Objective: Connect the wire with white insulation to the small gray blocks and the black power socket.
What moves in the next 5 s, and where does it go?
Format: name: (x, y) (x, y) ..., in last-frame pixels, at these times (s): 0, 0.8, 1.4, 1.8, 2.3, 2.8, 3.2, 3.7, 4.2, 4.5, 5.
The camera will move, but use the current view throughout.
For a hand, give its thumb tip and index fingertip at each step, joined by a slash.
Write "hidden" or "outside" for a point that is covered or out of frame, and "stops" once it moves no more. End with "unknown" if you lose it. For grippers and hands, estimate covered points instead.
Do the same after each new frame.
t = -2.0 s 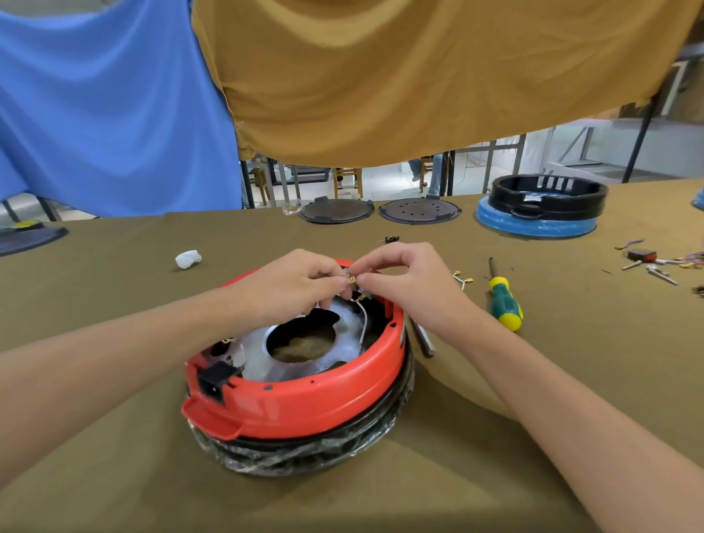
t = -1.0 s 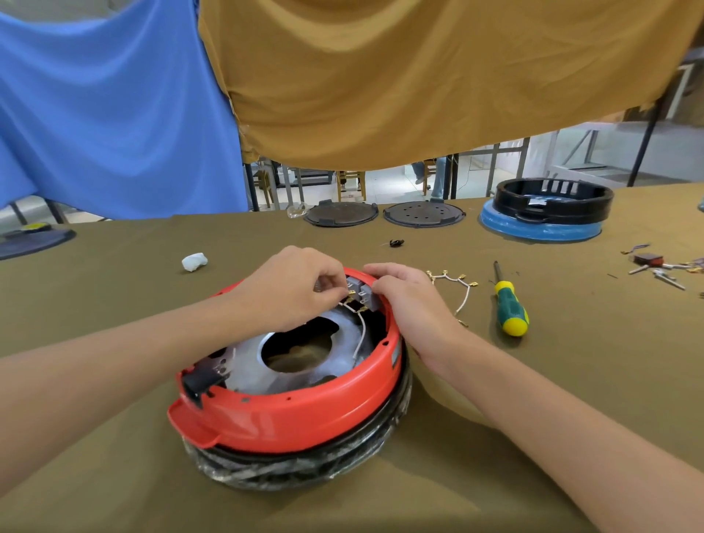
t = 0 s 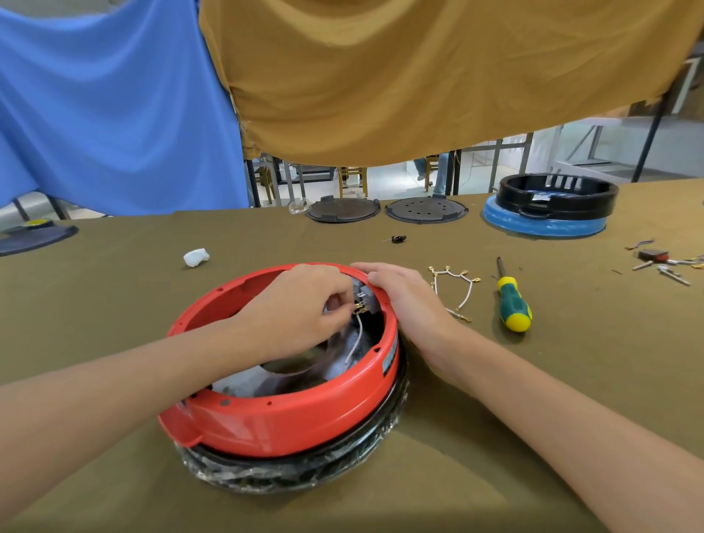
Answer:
round red cooker housing: (284, 374) (286, 372) (282, 373) (282, 374) (284, 375) (284, 376) (283, 376) (280, 374) (291, 362) (317, 350) (318, 356)
long white wire: (355, 308) (359, 305) (361, 306) (366, 309) (371, 308) (367, 306) (368, 307) (315, 315) stops
short white wire with ring terminal: hidden hidden hidden hidden hidden hidden hidden hidden hidden (436, 285) (431, 247)
white wire harness with several brass terminals: (454, 275) (454, 275) (454, 275) (454, 275) (454, 275) (454, 275) (454, 275) (454, 275) (451, 291) (438, 273) (431, 279)
left hand: (350, 303)/(346, 315) (353, 301)/(347, 311) (354, 308)/(350, 313) (355, 300)/(353, 311) (358, 300)/(356, 310) (356, 302)/(357, 310) (359, 302)/(356, 314) (333, 282)/(327, 288) (260, 271)/(268, 279) (266, 261)/(283, 262) (260, 279)/(293, 263)
right hand: (372, 280)/(345, 270) (373, 280)/(343, 271) (372, 279)/(346, 271) (371, 282)/(343, 271) (371, 282)/(343, 271) (383, 272)/(376, 290) (385, 275)/(398, 310) (406, 258)/(386, 265) (445, 267)/(436, 266) (426, 301)/(439, 301) (425, 231)/(417, 228)

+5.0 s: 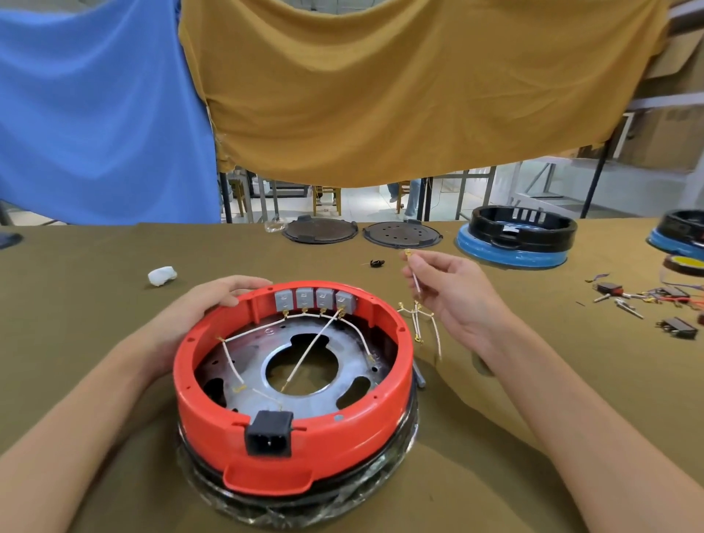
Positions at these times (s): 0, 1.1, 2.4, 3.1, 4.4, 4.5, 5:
round red cooker housing: (297, 390) (317, 407) stops
short white wire with ring terminal: (415, 277) (353, 261) (352, 273) (361, 274) (369, 267) stops
left hand: (236, 305)/(272, 288) (365, 258)/(370, 260) (361, 270)/(366, 272) (362, 274)/(369, 276) (361, 268)/(366, 270) (362, 269)/(365, 272) (361, 273)/(368, 276)
right hand: (409, 261)/(401, 258) (382, 262)/(368, 267) (379, 275)/(370, 280) (379, 277)/(369, 279) (378, 270)/(370, 270) stops

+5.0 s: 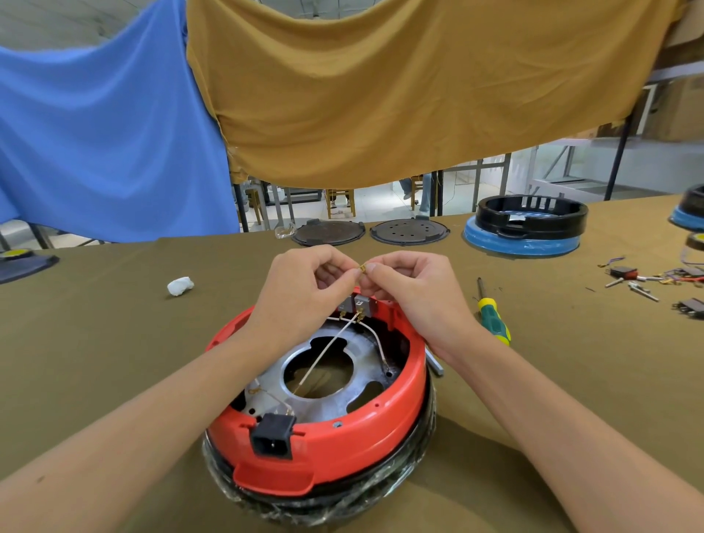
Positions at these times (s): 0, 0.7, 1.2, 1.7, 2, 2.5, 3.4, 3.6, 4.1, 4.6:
round red cooker housing: (318, 401) (318, 401) (289, 417) (285, 419) stops
short white wire with ring terminal: (361, 269) (358, 268) (318, 315) (323, 326) (332, 324) (337, 331) hidden hidden (340, 329) (324, 341)
left hand: (355, 272)/(361, 274) (351, 271)/(357, 275) (316, 311)/(317, 319) (319, 321)/(316, 330) (325, 317)/(320, 329) (330, 323)/(325, 334) (337, 320)/(334, 333) (338, 320)/(337, 334) (331, 328)/(331, 335) (338, 314)/(333, 331)
right hand: (371, 270)/(363, 270) (371, 263)/(362, 264) (363, 305)/(352, 295) (365, 317)/(339, 297) stops

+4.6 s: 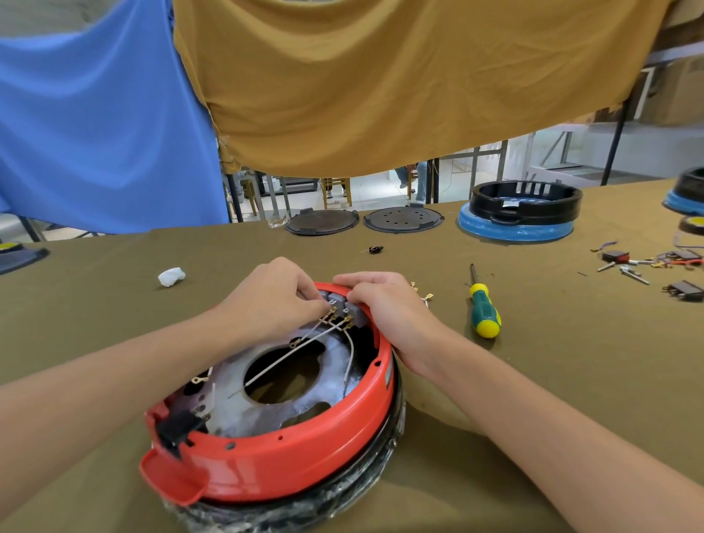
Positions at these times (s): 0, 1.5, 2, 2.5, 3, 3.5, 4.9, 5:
round red cooker housing: (274, 402) (300, 373) (295, 375) (290, 377) (281, 378) (306, 366) (308, 358) (308, 358)
short white wire with ring terminal: (313, 327) (304, 301) stops
white wire harness with several brass terminals: hidden (409, 295) (416, 289) (435, 277) stops
white wire with three brass terminals: hidden hidden hidden hidden hidden (381, 230) (291, 237) (292, 237)
left hand: (329, 301)/(324, 318) (246, 297)/(271, 280) unknown
right hand: (357, 306)/(331, 284) (426, 297)/(429, 294) (427, 288)/(441, 291) (454, 270)/(457, 257) (370, 296)/(378, 298) (384, 241)/(384, 231) (307, 242)/(308, 229) (309, 246)/(307, 229)

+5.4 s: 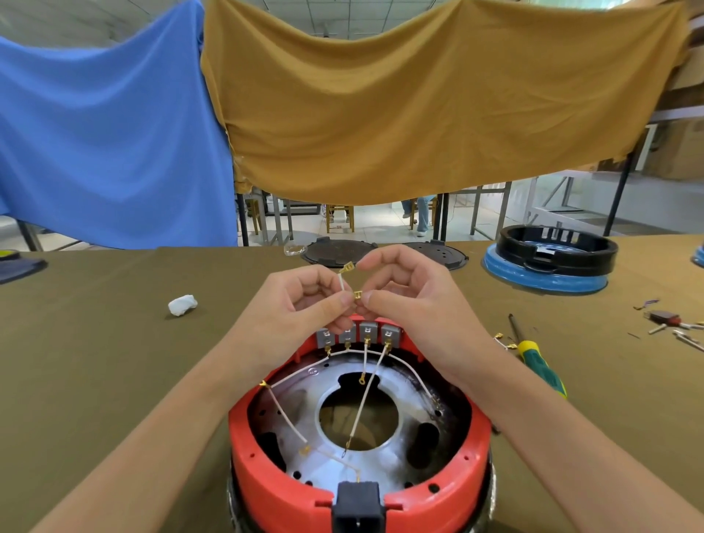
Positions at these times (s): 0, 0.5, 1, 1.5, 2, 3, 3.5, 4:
white wire with three brass terminals: (344, 286) (349, 296) (353, 311) (354, 313) (347, 324) (334, 335) (327, 348) (326, 348)
left hand: (351, 298)/(351, 302) (359, 308)/(351, 313) (354, 294)/(351, 295) (351, 297)/(350, 300) (345, 301)/(348, 306) (347, 321)/(337, 325) (343, 337)/(332, 338) (343, 332)/(333, 333)
right hand: (363, 299)/(359, 270) (363, 279)/(356, 283) (360, 286)/(354, 287) (360, 289)/(356, 292) (358, 296)/(352, 286) (352, 323)/(358, 317) (346, 330)/(353, 346) (344, 327)/(356, 347)

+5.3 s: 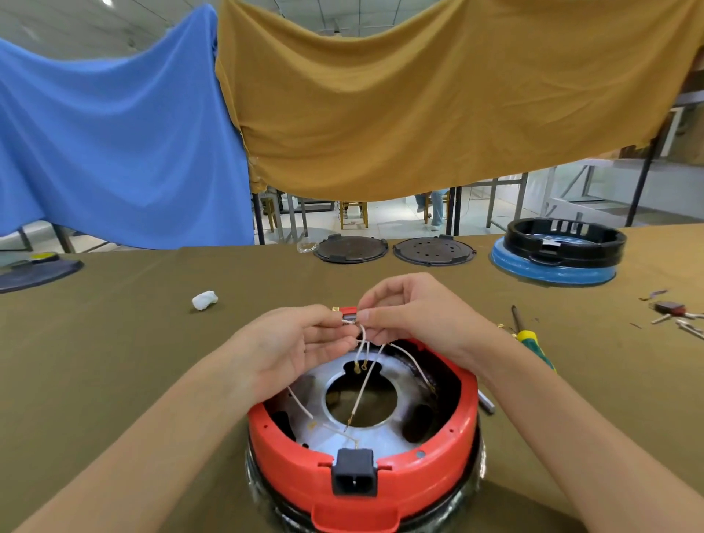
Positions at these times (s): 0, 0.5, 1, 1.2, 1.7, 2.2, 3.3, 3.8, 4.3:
round red cooker housing: (363, 418) (363, 418) (354, 437) (351, 442) stops
white wire with three brass terminals: (359, 326) (353, 336) (345, 352) (356, 358) (353, 348) (362, 352) stops
left hand: (344, 319)/(354, 324) (343, 334)/(345, 337) (334, 349)/(336, 350) (335, 357)/(337, 360) (338, 347)/(338, 348) (357, 347)/(353, 335) (352, 348)/(354, 353) stops
right hand: (360, 318)/(361, 312) (357, 328)/(355, 326) (374, 319)/(363, 317) (373, 312)/(359, 306) (350, 349)/(351, 342) (350, 343)/(355, 336) (373, 306)/(366, 307) (363, 317)/(359, 313) (360, 322)/(359, 314)

